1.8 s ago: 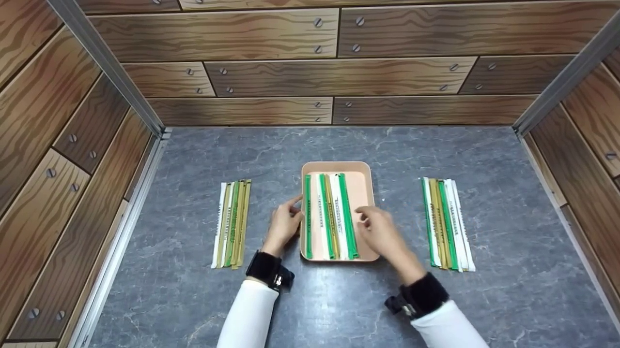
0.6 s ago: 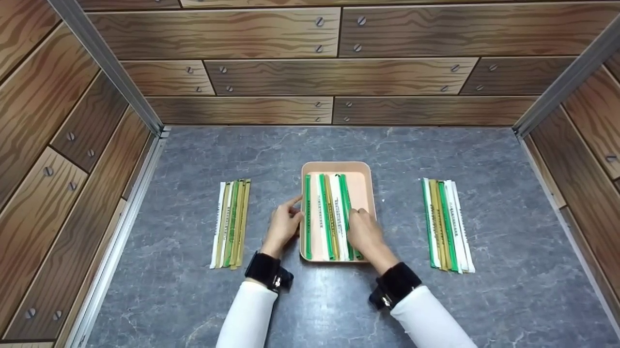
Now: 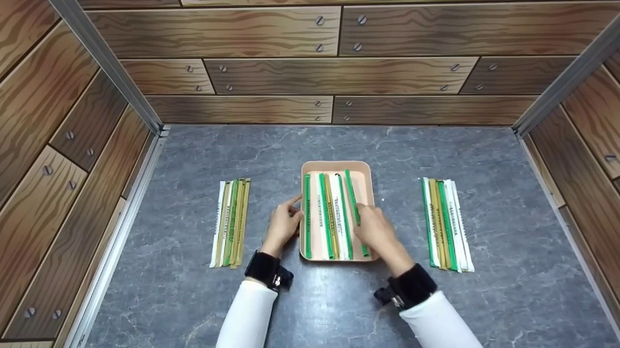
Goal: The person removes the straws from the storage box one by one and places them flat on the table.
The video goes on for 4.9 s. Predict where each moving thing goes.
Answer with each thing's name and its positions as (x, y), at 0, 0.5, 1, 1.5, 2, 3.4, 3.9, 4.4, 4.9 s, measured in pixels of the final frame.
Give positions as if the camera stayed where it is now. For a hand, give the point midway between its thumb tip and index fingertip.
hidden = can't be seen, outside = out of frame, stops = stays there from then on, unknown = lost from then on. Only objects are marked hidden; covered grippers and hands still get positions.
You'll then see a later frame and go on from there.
green wrapped straw: (356, 214) (401, 210) (449, 222) stops
green wrapped straw: (346, 217) (346, 217) (346, 217) (346, 217) (346, 217) (351, 217) (354, 216) (376, 212) (412, 216)
right hand: (365, 220) (409, 215) (453, 226) (461, 225) (406, 217) (359, 223) (364, 223) (385, 216) (421, 221)

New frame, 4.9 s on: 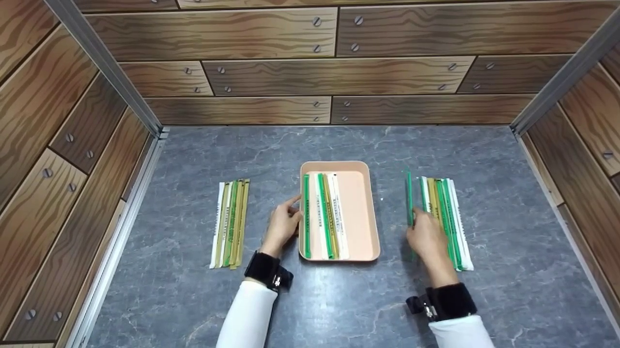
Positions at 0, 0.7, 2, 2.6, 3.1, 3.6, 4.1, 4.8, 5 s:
green wrapped straw: (411, 216) (422, 221) stops
white wrapped straw: (338, 217) (338, 217) (338, 217) (338, 217) (339, 216) (342, 215) (337, 215) (323, 202) (303, 196)
left hand: (311, 207) (311, 207) (311, 205) (342, 210) (353, 226) (355, 236) (347, 235) (330, 217) (310, 213)
right hand: (419, 220) (430, 223) (379, 202) stops

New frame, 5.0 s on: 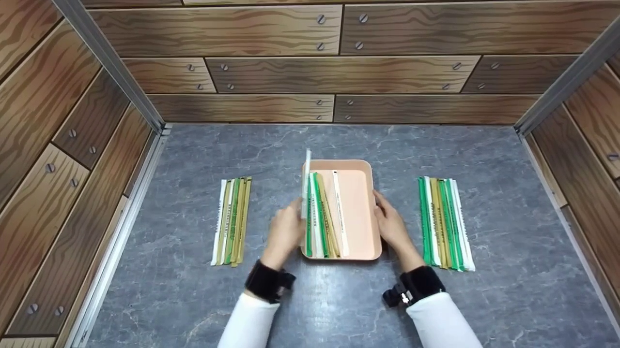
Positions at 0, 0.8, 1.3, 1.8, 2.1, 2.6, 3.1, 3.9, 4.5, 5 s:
white wrapped straw: (305, 194) (226, 212) stops
white wrapped straw: (341, 214) (341, 214) (341, 214) (341, 214) (341, 214) (339, 213) (350, 213) (287, 190) (221, 208) (215, 221)
left hand: (312, 212) (235, 224) (257, 221) (341, 227) (355, 228) (350, 229) (352, 226) (294, 204) (229, 221) (223, 231)

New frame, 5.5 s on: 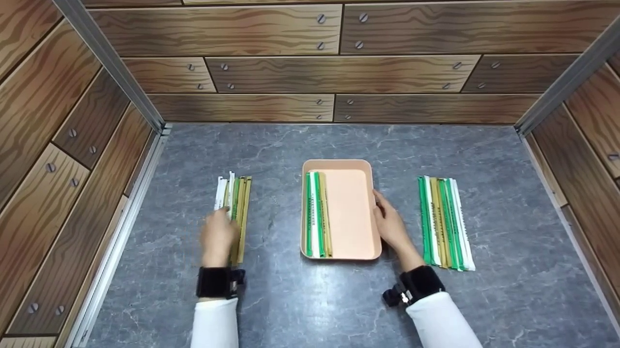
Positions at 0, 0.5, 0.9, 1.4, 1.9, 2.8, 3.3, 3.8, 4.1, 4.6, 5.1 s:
green wrapped straw: (320, 215) (320, 215) (320, 215) (319, 212) (330, 212) (333, 213) (322, 202) (253, 205) (224, 214) (219, 217) (219, 218)
left hand: (242, 218) (318, 218) (337, 231) (336, 231) (339, 235) (339, 231) (323, 222) (258, 220) (231, 225) (229, 228) (287, 217)

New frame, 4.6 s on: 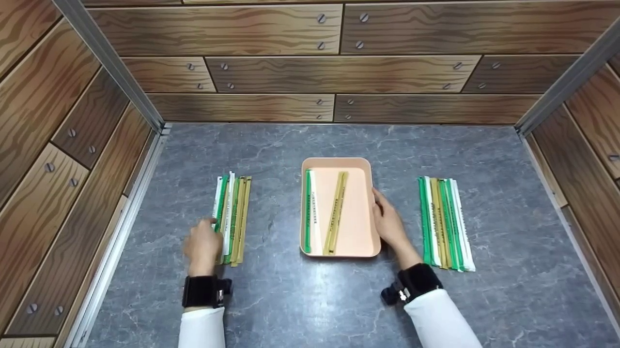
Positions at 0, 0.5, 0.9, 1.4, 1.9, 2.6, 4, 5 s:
white wrapped straw: (316, 213) (316, 213) (316, 213) (316, 212) (323, 211) (323, 196) (222, 217) (223, 217)
left hand: (229, 228) (286, 218) (327, 218) (335, 222) (335, 226) (325, 216) (227, 230) (321, 222)

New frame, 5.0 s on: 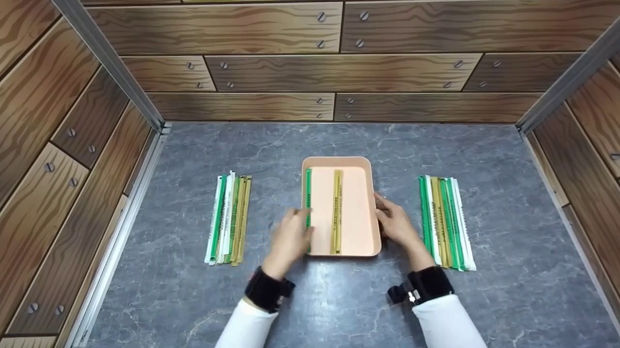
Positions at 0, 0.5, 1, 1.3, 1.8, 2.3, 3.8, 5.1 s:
green wrapped straw: (308, 211) (309, 208) (320, 210) (320, 212) (327, 211) (326, 207) (233, 216) (233, 219)
left hand: (321, 222) (337, 221) (339, 223) (332, 226) (332, 227) (330, 223) (247, 223) (337, 226)

